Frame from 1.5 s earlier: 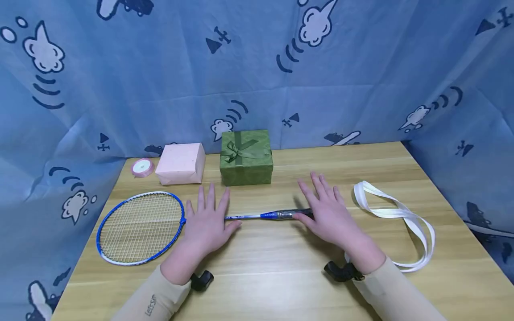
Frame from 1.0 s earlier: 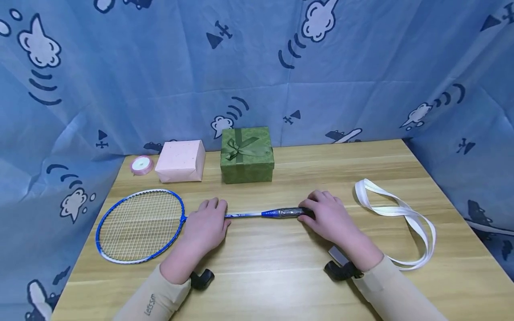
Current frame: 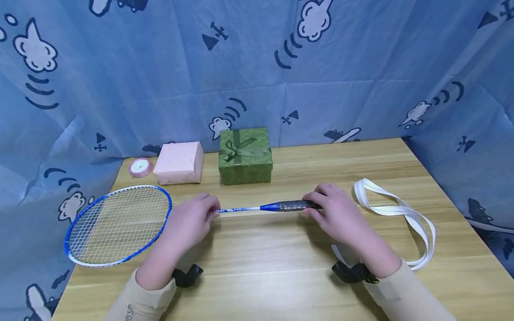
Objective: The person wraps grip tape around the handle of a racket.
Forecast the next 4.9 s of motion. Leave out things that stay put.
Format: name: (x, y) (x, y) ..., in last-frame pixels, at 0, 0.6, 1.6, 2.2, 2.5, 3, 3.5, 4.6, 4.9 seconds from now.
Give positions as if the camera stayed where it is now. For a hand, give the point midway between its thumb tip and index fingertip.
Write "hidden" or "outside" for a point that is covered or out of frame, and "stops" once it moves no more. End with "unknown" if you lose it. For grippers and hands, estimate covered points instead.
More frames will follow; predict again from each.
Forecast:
blue and white badminton racket: (226, 210) (226, 185) (221, 187) (227, 185) (223, 182) (221, 181) (223, 179) stops
white grip tape: (405, 210) (405, 210) (405, 210) (404, 210) (398, 215) (383, 229) (367, 231) stops
left hand: (226, 211) (228, 188) (239, 190) (237, 188) (235, 186) (234, 183) stops
right hand: (312, 205) (317, 184) (354, 229) (353, 253) (325, 221) (294, 191) (277, 177) stops

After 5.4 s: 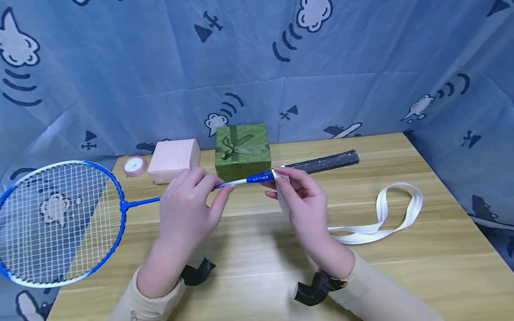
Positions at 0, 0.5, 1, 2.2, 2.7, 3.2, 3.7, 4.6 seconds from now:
blue and white badminton racket: (227, 184) (175, 199) (183, 183) (177, 183) (175, 188) (177, 191) (183, 183) (186, 186)
left hand: (235, 187) (265, 181) (276, 171) (265, 168) (267, 173) (272, 179) (279, 177) (285, 173)
right hand: (284, 174) (286, 175) (292, 174) (296, 180) (287, 174) (286, 177) (287, 180) (290, 175)

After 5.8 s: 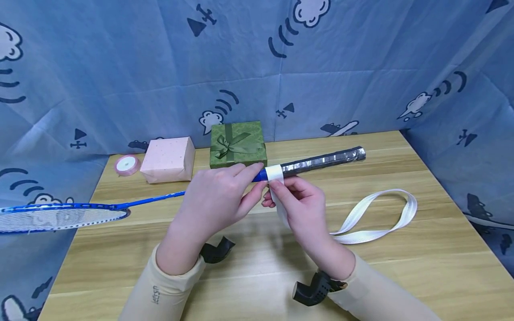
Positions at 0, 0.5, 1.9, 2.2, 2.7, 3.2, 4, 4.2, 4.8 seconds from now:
left hand: (271, 177) (276, 176) (261, 173) (261, 173) (263, 175) (263, 177) (267, 175) (264, 174) (268, 181)

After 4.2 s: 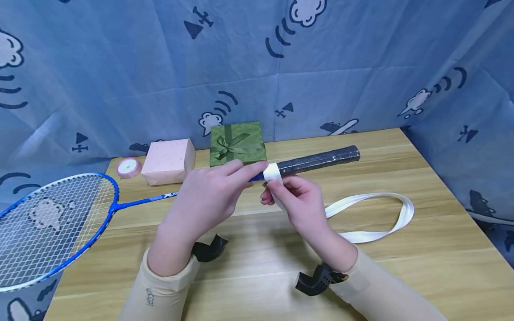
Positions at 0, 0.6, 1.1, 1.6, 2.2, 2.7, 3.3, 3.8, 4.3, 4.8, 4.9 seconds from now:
blue and white badminton racket: (170, 195) (169, 197) (220, 183) (202, 184) (196, 183) stops
white grip tape: (361, 236) (363, 238) (292, 185) (288, 182) (292, 177) (291, 177) stops
left hand: (262, 174) (266, 181) (222, 178) (199, 183) (189, 179) (186, 183) (189, 186) stops
right hand: (277, 186) (278, 178) (294, 179) (291, 178) (296, 179) (293, 176) (295, 184) stops

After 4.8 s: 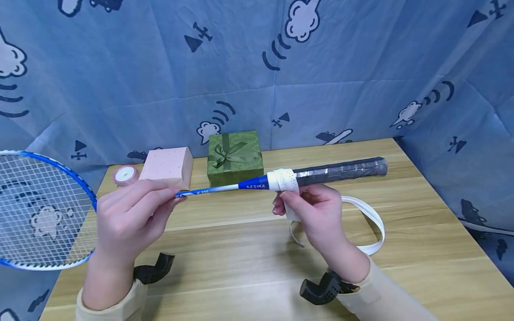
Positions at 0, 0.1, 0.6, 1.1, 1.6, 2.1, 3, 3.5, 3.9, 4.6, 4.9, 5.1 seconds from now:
left hand: (189, 194) (189, 195) (186, 190) (191, 191) (191, 192) (190, 192) (188, 186) (187, 192) (183, 186) (184, 185) stops

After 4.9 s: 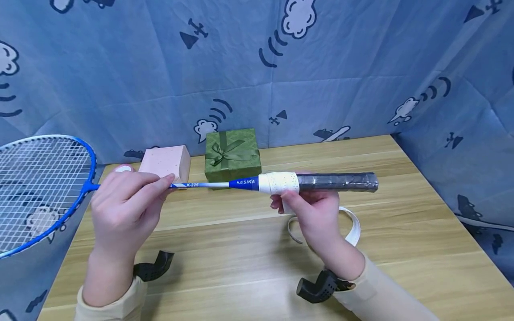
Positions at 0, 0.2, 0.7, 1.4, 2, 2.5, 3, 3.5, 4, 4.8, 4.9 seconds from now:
white grip tape: (280, 183) (279, 176) (279, 175) (279, 177) (282, 178) (280, 179) (276, 172) (276, 174) stops
left hand: (180, 179) (178, 180) (179, 185) (179, 190) (185, 190) (181, 186) (178, 186) (181, 187) (180, 191) (186, 192) (187, 192)

